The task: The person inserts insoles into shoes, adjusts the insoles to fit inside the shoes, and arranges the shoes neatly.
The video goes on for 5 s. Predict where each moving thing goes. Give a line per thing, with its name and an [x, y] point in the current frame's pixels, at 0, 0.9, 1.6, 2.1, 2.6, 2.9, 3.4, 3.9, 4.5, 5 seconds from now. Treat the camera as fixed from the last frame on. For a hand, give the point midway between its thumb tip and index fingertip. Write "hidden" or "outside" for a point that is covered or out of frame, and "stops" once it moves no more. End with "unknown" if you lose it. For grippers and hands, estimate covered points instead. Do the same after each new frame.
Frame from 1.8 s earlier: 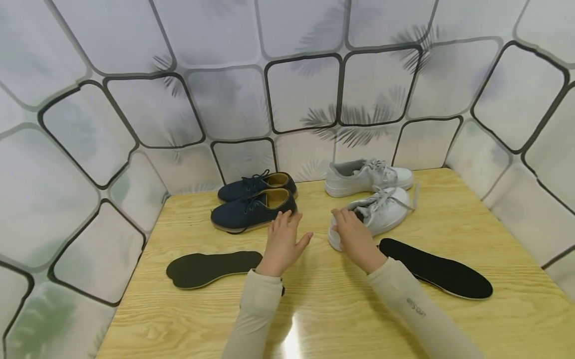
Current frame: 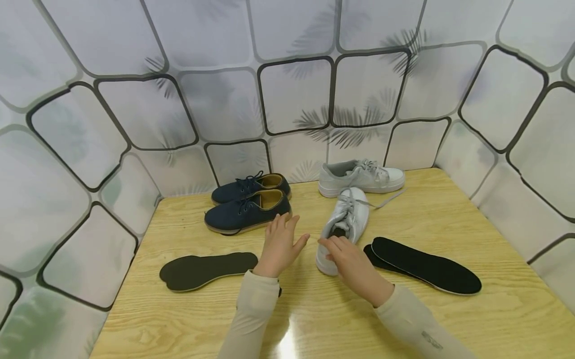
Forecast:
white sneaker: [346, 223] [342, 232] [341, 237] [341, 241] [341, 241] [341, 240] [341, 241] [341, 241] [344, 241] [343, 249]
black insole with white underside: [427, 265] [427, 265] [427, 265] [427, 265] [425, 264] [424, 264] [421, 255] [413, 240] [383, 229] [354, 225]
left hand: [304, 226] [327, 238] [331, 241] [331, 241] [331, 241] [331, 241] [331, 241] [331, 241] [347, 236] [341, 235]
right hand: [322, 248] [331, 263] [340, 269] [377, 250] unknown

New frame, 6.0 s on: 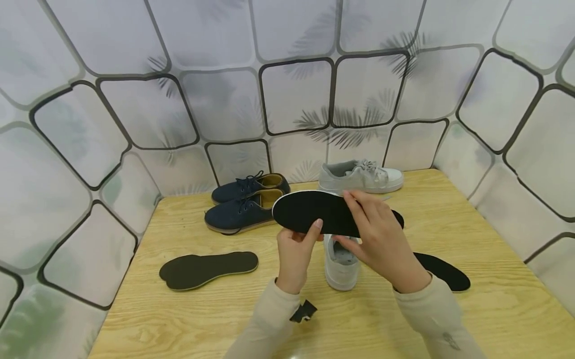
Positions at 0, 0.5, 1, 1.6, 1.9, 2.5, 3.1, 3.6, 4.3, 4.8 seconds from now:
black insole with white underside: [334, 213] [350, 210] [346, 214] [355, 197] [382, 231] [391, 265] [359, 254] [352, 254] [344, 254] [342, 252]
left hand: [319, 220] [313, 211] [329, 213] [340, 204] [339, 230] [342, 234] stops
right hand: [338, 216] [351, 212] [349, 216] [363, 210] [375, 218] [377, 250] [357, 245] unknown

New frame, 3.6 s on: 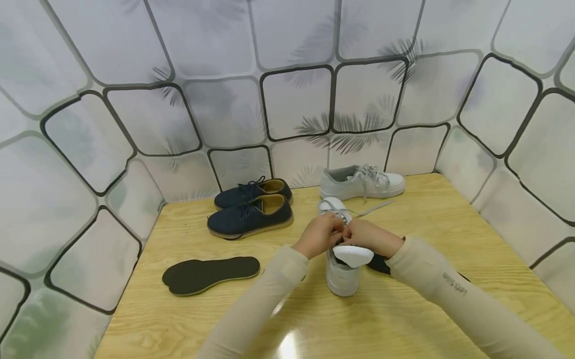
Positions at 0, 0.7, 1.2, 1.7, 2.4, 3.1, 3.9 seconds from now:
black insole with white underside: [351, 258] [344, 258] [341, 256] [337, 258] [342, 260] [344, 255] [342, 260]

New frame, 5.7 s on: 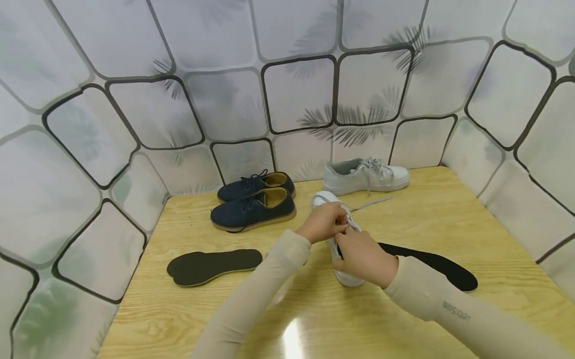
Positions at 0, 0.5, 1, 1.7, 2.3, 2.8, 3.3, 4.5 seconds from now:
black insole with white underside: [340, 248] [342, 238] [339, 240] [344, 244] [347, 246] hidden hidden [354, 248]
left hand: [344, 226] [344, 226] [345, 227] [346, 228] [346, 229] [346, 228] [345, 225] [329, 221]
right hand: [342, 258] [349, 248] [344, 250] [350, 255] [353, 252] unknown

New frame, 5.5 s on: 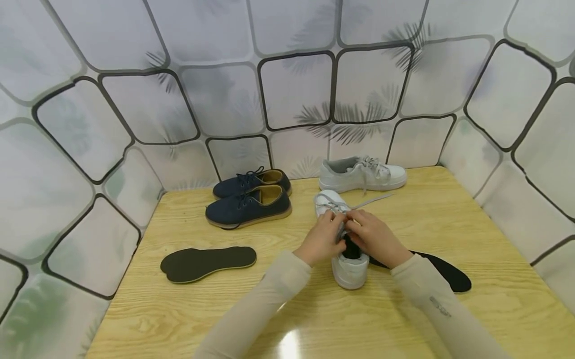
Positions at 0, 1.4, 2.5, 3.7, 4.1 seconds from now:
left hand: [346, 230] [345, 221] [342, 207] [315, 207] [336, 217]
right hand: [346, 230] [353, 221] [354, 188] [384, 214] [357, 218]

